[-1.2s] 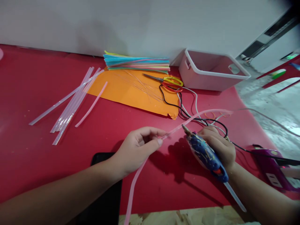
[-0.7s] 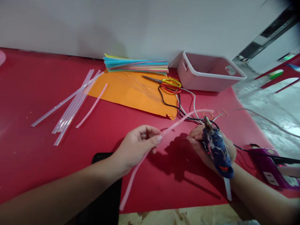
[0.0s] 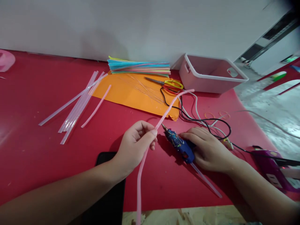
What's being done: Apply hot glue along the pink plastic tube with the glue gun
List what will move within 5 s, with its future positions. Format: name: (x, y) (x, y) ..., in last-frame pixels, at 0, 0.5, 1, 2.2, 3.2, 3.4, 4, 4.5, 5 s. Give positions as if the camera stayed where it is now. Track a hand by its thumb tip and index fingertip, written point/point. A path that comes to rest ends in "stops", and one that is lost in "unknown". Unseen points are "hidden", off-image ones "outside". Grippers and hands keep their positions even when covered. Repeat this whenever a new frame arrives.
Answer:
long pink tube: (158, 126) (177, 150) (178, 154) (175, 146) (170, 136) (174, 137) (195, 120) (183, 114) (171, 109)
left hand: (158, 132)/(152, 134) (173, 154)/(169, 158) (172, 158)/(170, 163) (166, 156)/(165, 160) (168, 142)/(162, 146) (173, 143)/(166, 146) (178, 157)/(171, 151) (173, 148)/(165, 138) (169, 142)/(163, 133)
right hand: (194, 149)/(178, 139) (185, 154)/(182, 155) (184, 152)/(178, 152) (203, 123)/(200, 123) (214, 124)/(217, 137) (189, 149)/(183, 146) (201, 119)/(192, 112) (187, 118)/(178, 109) (195, 133)/(182, 129)

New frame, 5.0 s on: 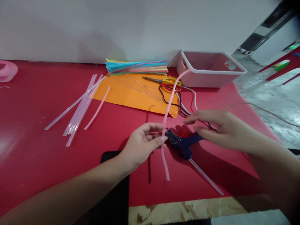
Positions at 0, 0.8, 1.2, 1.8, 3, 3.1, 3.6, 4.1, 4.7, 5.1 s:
long pink tube: (169, 106) (162, 99) (184, 110) (184, 107) (180, 112) (178, 113) (177, 110) (182, 106) (181, 109) (181, 110)
blue hot glue gun: (181, 144) (213, 133) (202, 148) (200, 148) (200, 148) (201, 147) (202, 146) (199, 150) stops
left hand: (169, 139)/(162, 130) (156, 128)/(146, 126) (167, 135)/(150, 133) (167, 135)/(149, 133) (166, 134)/(147, 133) (166, 134)/(147, 133) (165, 133)/(147, 132) (168, 134)/(148, 134) stops
right hand: (194, 129)/(181, 125) (197, 132)/(199, 128) (194, 147)/(188, 140) (194, 148)/(187, 140) (192, 147)/(187, 139) (192, 146)/(188, 138) (193, 144)/(189, 137) (192, 145)/(186, 141) stops

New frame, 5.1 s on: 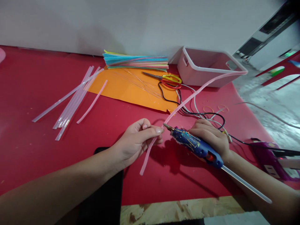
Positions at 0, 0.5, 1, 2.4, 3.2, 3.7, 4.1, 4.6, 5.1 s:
long pink tube: (181, 106) (181, 106) (178, 107) (176, 110) (177, 108) (178, 107) (179, 108) (186, 108) (184, 109)
blue hot glue gun: (197, 146) (198, 145) (198, 143) (202, 134) (200, 137) (199, 139) (199, 141) (201, 146) (197, 149)
right hand: (191, 142)/(185, 137) (192, 142)/(185, 135) (190, 139)/(186, 135) (191, 133)/(190, 128) (191, 133)/(189, 131) (191, 134)/(188, 132) (190, 137)/(187, 134) (195, 141)/(187, 138) (191, 142)/(185, 141)

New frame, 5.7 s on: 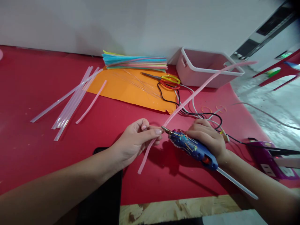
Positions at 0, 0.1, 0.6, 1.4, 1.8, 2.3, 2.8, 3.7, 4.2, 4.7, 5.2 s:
blue hot glue gun: (193, 148) (193, 148) (195, 148) (197, 149) (198, 147) (199, 148) (199, 148) (200, 147) (201, 147) stops
right hand: (190, 146)/(182, 138) (189, 145)/(182, 138) (189, 141)/(183, 139) (190, 141)/(183, 139) (192, 140)/(184, 138) (193, 140)/(185, 138) (193, 140)/(186, 138) (193, 139)/(187, 137) (194, 139)/(186, 137) (193, 139)/(187, 137) (191, 139)/(187, 136)

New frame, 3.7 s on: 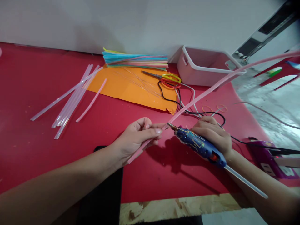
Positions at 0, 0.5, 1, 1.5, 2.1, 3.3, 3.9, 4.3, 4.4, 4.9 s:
long pink tube: (189, 105) (189, 106) (188, 106) (187, 105) (186, 106) (183, 106) (182, 110) (180, 113) (178, 112) (188, 115)
blue hot glue gun: (201, 146) (201, 146) (201, 144) (202, 144) (203, 143) (204, 140) (212, 135) (197, 144) stops
left hand: (164, 132)/(147, 130) (164, 133)/(147, 130) (163, 133)/(147, 129) (164, 133)/(147, 129) (162, 133)/(147, 129) (162, 134)/(147, 128) (159, 124)/(145, 124) (160, 124)/(148, 120) (159, 123)/(148, 118) (164, 127)/(154, 116)
right hand: (194, 138)/(187, 136) (195, 138)/(187, 136) (194, 138)/(187, 136) (192, 138)/(188, 135) (191, 138)/(189, 134) (191, 141)/(190, 131) (195, 129)/(198, 129) (191, 133)/(190, 135) (190, 134)/(189, 135) (190, 137)/(187, 135)

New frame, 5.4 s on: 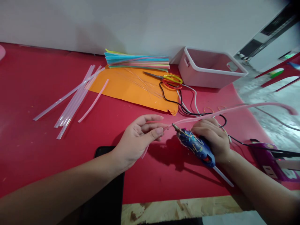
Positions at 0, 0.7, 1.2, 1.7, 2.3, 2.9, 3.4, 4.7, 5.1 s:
long pink tube: (193, 119) (204, 132) (204, 129) (203, 128) (201, 125) (200, 123) (197, 122) (186, 107) (195, 111)
blue hot glue gun: (197, 146) (204, 153) (205, 153) (207, 153) (208, 152) (209, 150) (210, 149) (207, 145) (194, 150)
left hand: (169, 130)/(160, 121) (174, 134)/(163, 129) (173, 135)/(162, 131) (172, 135)/(162, 130) (173, 136)/(162, 131) (173, 135)/(161, 131) (173, 135)/(161, 131) (164, 126)/(153, 124) (165, 131)/(156, 126)
right hand: (192, 138)/(188, 136) (195, 142)/(190, 141) (194, 144)/(192, 141) (197, 142)/(192, 139) (198, 142)/(193, 140) (198, 139)/(195, 140) (198, 139)/(196, 138) (196, 134)/(195, 135) (189, 143)/(184, 140)

